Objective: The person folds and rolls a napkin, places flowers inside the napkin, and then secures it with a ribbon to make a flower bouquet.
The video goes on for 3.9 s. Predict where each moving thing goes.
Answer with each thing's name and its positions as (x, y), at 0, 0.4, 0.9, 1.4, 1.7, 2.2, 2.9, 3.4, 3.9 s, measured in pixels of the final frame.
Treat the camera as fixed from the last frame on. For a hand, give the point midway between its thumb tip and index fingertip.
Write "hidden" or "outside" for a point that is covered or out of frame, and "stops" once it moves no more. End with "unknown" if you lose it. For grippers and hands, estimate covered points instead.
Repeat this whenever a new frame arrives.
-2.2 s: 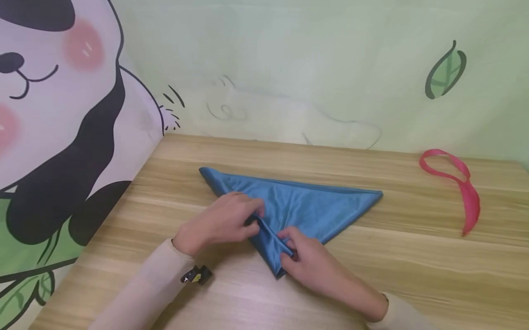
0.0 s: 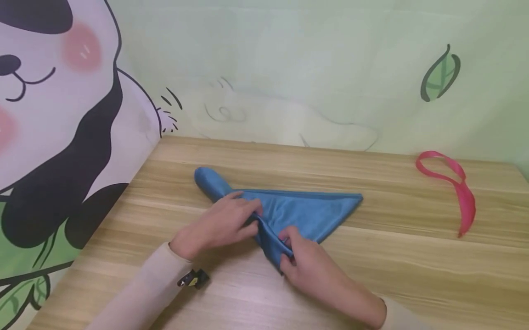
blue satin napkin: (276, 215) (274, 221) (277, 223) (275, 223) (275, 223) (270, 222) stops
left hand: (257, 216) (260, 216) (262, 223) (254, 236) (256, 234) (258, 222) (262, 222) (254, 228) (255, 231)
right hand: (275, 241) (273, 245) (278, 252) (273, 259) (265, 264) (269, 248) (275, 242) (277, 248) (269, 257)

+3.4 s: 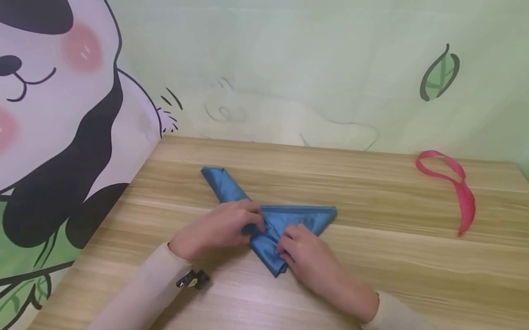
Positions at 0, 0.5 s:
right hand: (276, 247) (268, 256)

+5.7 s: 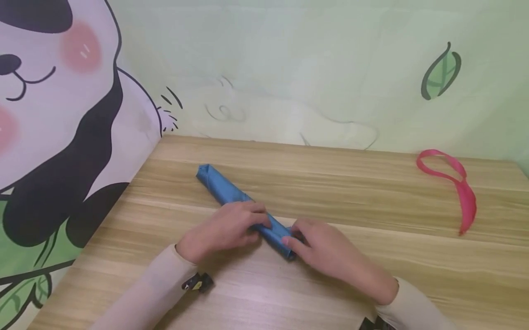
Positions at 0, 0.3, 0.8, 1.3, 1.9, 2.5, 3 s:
blue satin napkin: (261, 226) (258, 202) (268, 226) (270, 227) (264, 212) (270, 215) (272, 213)
left hand: (261, 225) (265, 227) (267, 220) (271, 219) (259, 205) (260, 203) (264, 203)
right hand: (282, 233) (286, 233) (275, 235) (279, 243) (275, 242) (276, 233) (276, 233)

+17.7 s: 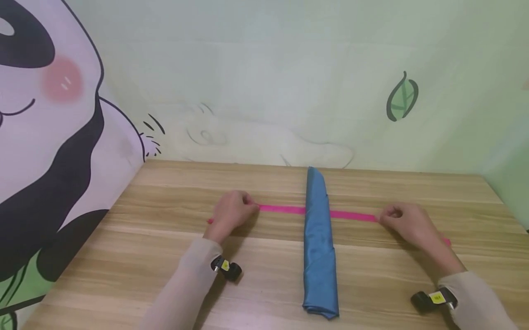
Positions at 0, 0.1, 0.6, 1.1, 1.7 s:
right hand: (368, 214) (369, 216) (369, 220) (369, 219) (387, 219)

